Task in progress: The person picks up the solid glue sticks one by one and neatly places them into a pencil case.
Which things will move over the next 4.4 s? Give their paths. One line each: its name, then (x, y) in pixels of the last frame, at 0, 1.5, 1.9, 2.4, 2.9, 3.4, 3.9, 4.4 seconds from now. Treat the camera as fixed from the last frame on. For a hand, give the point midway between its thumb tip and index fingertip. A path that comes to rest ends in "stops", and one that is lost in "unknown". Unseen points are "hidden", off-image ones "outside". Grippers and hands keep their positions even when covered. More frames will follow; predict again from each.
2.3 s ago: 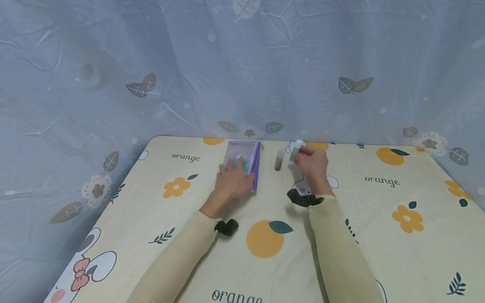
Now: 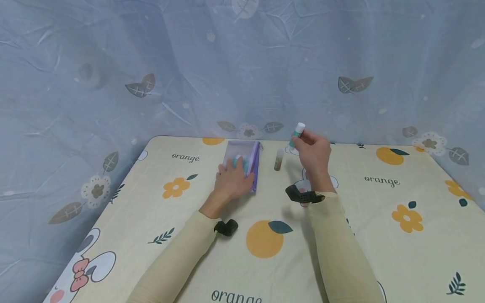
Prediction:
green glue stick with white cap: (297, 136) (294, 134) (293, 133) (292, 134) (290, 133) (284, 135) (280, 136) (275, 137)
right hand: (295, 133) (291, 132) (291, 132) (289, 132) (289, 132) (282, 133) (278, 135) (273, 136)

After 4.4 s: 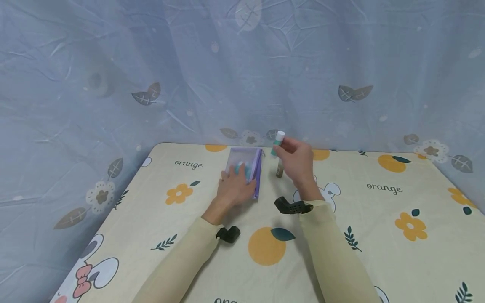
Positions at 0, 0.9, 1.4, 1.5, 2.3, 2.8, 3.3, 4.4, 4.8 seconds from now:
green glue stick with white cap: (277, 143) (271, 145) (269, 148) (267, 149) (260, 159) (258, 164) (257, 167) (257, 169) hidden
right hand: (275, 142) (268, 144) (265, 147) (264, 148) (259, 159) (257, 165) (254, 170) stops

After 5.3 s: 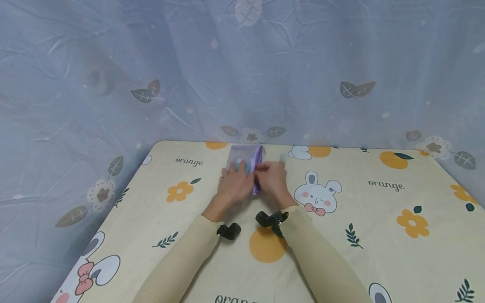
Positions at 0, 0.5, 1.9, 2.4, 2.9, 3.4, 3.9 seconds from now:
right hand: (254, 169) (256, 169) (258, 144) (268, 139) (280, 137) (284, 138) (283, 142)

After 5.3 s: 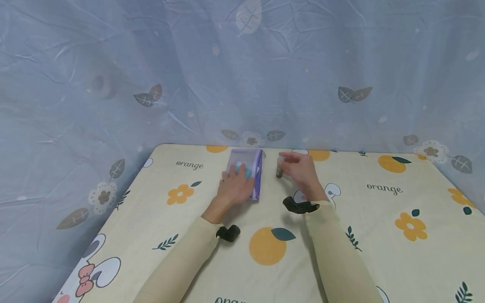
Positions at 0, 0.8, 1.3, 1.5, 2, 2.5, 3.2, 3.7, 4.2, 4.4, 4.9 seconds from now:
brown glue stick with translucent cap: (280, 167) (280, 167) (280, 166) (279, 166) (277, 164) (276, 164) (272, 165) (265, 170) (262, 170) stops
right hand: (278, 158) (280, 160) (281, 158) (280, 158) (278, 156) (277, 157) (274, 157) (267, 161) (263, 163) stops

